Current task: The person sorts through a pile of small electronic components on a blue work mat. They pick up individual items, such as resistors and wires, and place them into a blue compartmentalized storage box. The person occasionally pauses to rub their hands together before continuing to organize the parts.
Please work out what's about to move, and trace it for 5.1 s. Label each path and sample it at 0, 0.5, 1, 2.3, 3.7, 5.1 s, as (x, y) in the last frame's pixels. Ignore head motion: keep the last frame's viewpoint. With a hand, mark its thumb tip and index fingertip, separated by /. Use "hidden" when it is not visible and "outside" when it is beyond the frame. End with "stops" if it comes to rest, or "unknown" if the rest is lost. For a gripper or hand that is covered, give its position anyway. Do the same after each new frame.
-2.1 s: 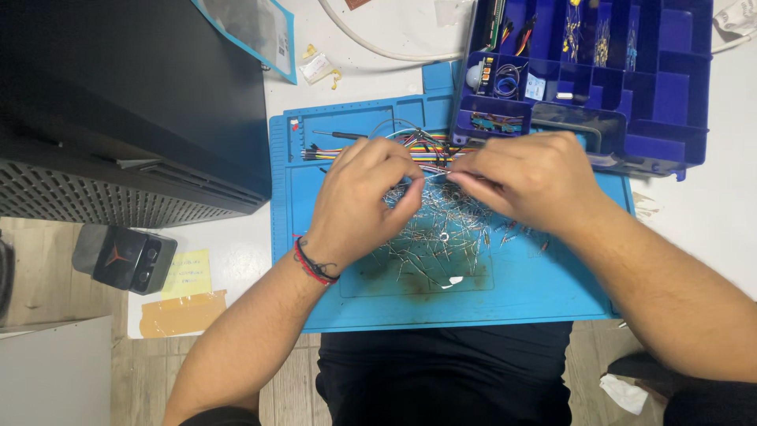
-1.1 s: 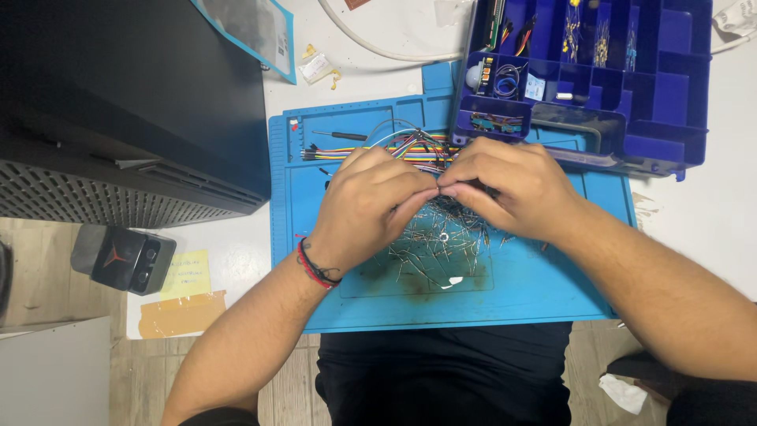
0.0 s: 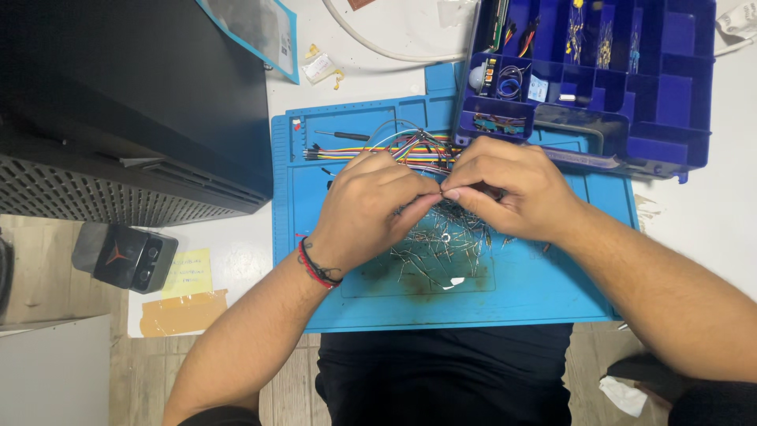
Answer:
small resistor with wire leads: (442, 192) (431, 178) (430, 177) (437, 179) (440, 186) (444, 182)
left hand: (434, 196)/(440, 188) (420, 180)/(423, 173) (420, 178)/(424, 173) (422, 184)/(431, 177) (434, 187)/(436, 185) (431, 183)/(433, 181)
right hand: (446, 184)/(442, 188) (454, 181)/(456, 181) (458, 205)/(455, 197) (451, 177)/(449, 180) stops

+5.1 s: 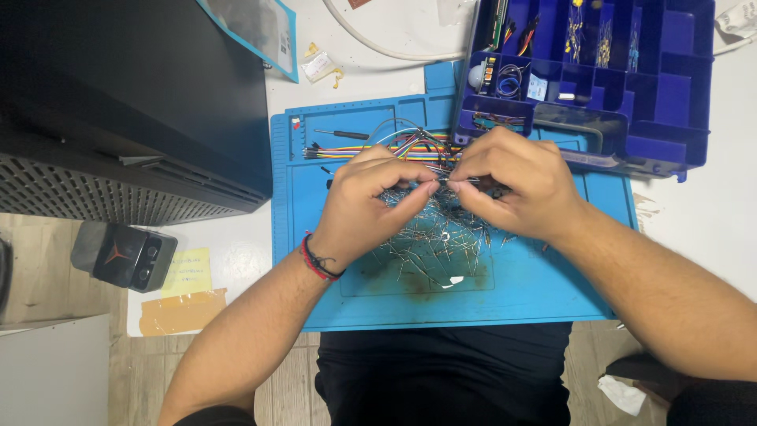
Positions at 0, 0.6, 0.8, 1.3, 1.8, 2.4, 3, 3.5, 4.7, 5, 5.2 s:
small resistor with wire leads: (444, 181) (445, 175) (442, 176) (435, 182) (438, 181) (438, 185) (437, 181) (440, 183) (439, 179) (441, 171) (466, 145)
right hand: (449, 177)/(449, 180) (452, 169)/(455, 173) (449, 173)/(452, 176) (444, 173)/(445, 178) (444, 178)/(447, 181) (443, 180)/(445, 182) (444, 174)/(443, 179) (442, 176)/(442, 182) (443, 172)/(441, 175) (458, 156)/(449, 162) (497, 133)/(484, 139)

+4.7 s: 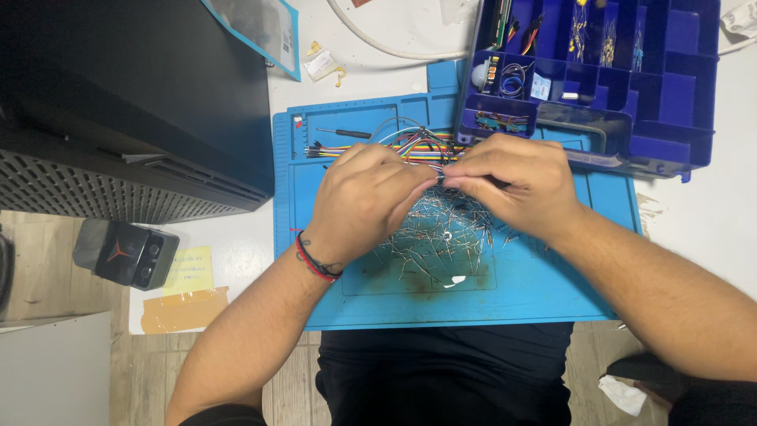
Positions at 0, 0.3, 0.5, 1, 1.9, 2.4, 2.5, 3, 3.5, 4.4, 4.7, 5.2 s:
small resistor with wire leads: (441, 179) (443, 170) (469, 145) hidden hidden hidden hidden hidden hidden hidden hidden hidden
left hand: (424, 179)/(433, 172) (424, 177)/(431, 169) (420, 174)/(427, 168) (429, 178)/(427, 177) (413, 207)/(434, 180) (429, 193)/(413, 199) (424, 187)/(411, 198) (438, 190)/(443, 187) (439, 190)/(443, 188) (437, 187)/(441, 189) (433, 184)/(437, 181) (438, 188)/(439, 183)
right hand: (445, 172)/(444, 174) (460, 156)/(452, 162) (499, 133)/(486, 138) (658, 17)/(661, 14) (541, 85)/(538, 63) (480, 156)/(472, 148) (478, 159)/(469, 150) (447, 206)/(454, 180) (451, 189)/(454, 185) (450, 184)/(447, 185) (452, 180)/(446, 179) (455, 175)/(454, 174)

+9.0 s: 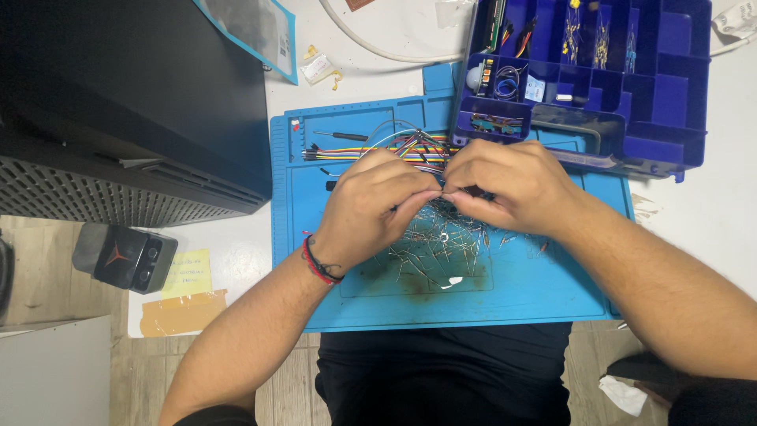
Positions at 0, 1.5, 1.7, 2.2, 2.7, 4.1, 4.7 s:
small resistor with wire leads: (442, 194) (621, 1) outside hidden hidden hidden hidden
left hand: (435, 191)/(443, 186) (431, 182)/(426, 178) (433, 183)/(428, 182) (432, 185)/(430, 178) (430, 183)/(426, 181) (423, 176)/(417, 178) (426, 215)/(445, 175)
right hand: (444, 189)/(448, 192) (644, 15)/(642, 22) (647, 9)/(648, 17) (638, 19)/outside (575, 67)/(602, 23) (634, 25)/(658, 18) (601, 54)/(621, 14)

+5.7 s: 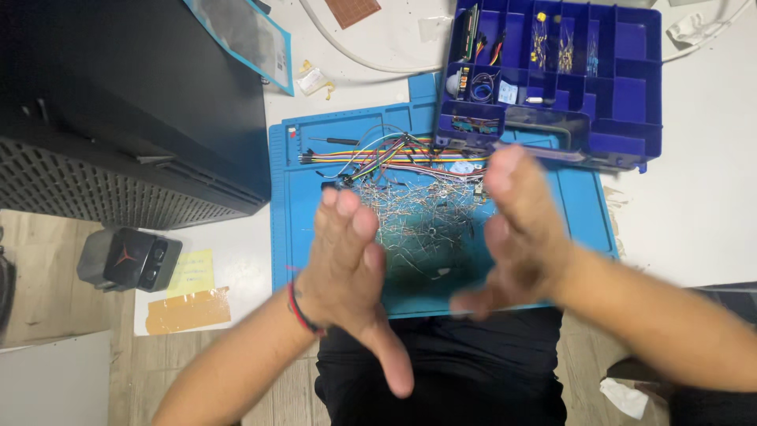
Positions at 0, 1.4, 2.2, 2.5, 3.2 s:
left hand: (412, 395)/(376, 254) (460, 422)/(487, 328) (477, 382)/(497, 342) (473, 367)/(394, 287) (446, 348)/(417, 315)
right hand: (461, 320)/(491, 227) (414, 326)/(389, 326) (401, 308)/(395, 277) (406, 338)/(377, 270) (399, 320)/(357, 274)

